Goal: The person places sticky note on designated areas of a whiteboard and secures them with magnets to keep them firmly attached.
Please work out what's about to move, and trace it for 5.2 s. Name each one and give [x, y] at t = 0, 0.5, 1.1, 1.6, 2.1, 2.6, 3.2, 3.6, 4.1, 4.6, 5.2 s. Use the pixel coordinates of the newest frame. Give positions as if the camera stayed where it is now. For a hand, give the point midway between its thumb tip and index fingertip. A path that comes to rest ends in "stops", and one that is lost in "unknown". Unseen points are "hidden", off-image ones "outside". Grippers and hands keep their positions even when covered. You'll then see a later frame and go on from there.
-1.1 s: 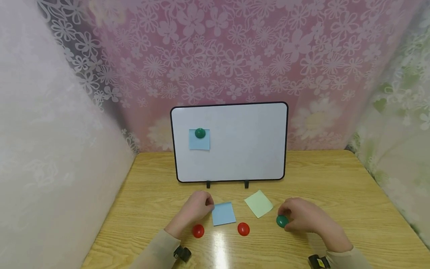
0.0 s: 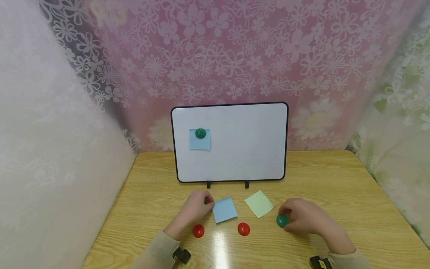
blue sticky note: [224, 211] [224, 212] [223, 213] [222, 213] [222, 212] [224, 211] [224, 209] [224, 208] [224, 202] [224, 196] [228, 190]
round green magnet: [283, 221] [282, 220] [282, 219] [281, 218] [280, 218] [279, 218] [275, 210] [274, 209] [272, 204] [267, 198] [258, 189]
left hand: [218, 204] [218, 205] [219, 204] [219, 203] [219, 201] [221, 199] [221, 198] [221, 196] [221, 191] [220, 186] [224, 181]
right hand: [285, 223] [285, 222] [284, 221] [284, 220] [282, 219] [281, 219] [278, 212] [276, 210] [276, 205] [270, 200] [262, 191]

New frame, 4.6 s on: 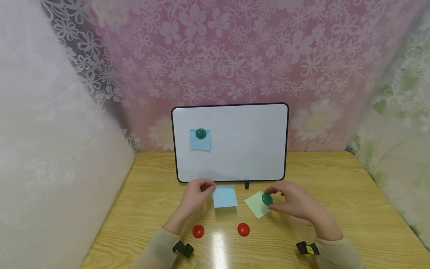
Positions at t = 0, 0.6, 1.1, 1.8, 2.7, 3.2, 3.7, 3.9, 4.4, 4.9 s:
blue sticky note: [224, 197] [228, 191] [230, 188] [232, 188] [234, 182] [236, 175] [236, 170] [236, 166] [234, 160] [234, 154]
round green magnet: [267, 199] [258, 189] [253, 186] [250, 185] [251, 177] [248, 171] [246, 163] [245, 159] [243, 154] [241, 148]
left hand: [220, 186] [224, 181] [226, 178] [229, 178] [230, 173] [231, 166] [232, 160] [231, 157] [230, 151] [230, 146]
right hand: [270, 201] [262, 192] [257, 189] [254, 187] [255, 179] [252, 173] [250, 164] [249, 161] [247, 155] [246, 149]

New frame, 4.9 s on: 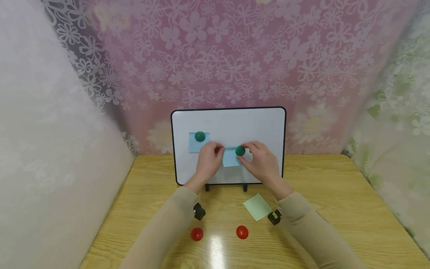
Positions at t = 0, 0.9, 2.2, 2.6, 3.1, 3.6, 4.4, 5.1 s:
blue sticky note: [232, 157] [232, 149] [229, 144] [228, 143] stops
round green magnet: [240, 151] [235, 145] [231, 136] [230, 136] stops
left hand: [229, 149] [229, 140] [225, 135] stops
right hand: [244, 152] [240, 145] [236, 137] stops

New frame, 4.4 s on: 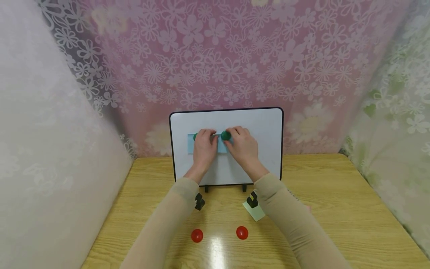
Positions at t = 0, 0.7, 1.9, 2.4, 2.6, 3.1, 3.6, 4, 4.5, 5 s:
left hand: [221, 135] [221, 136] [224, 148] [227, 157] [228, 161] [229, 175] [225, 188] [223, 195] [214, 207] [207, 224]
right hand: [230, 136] [231, 137] [239, 149] [241, 154] [243, 158] [248, 167] [254, 174] [265, 180] [273, 191] [273, 204]

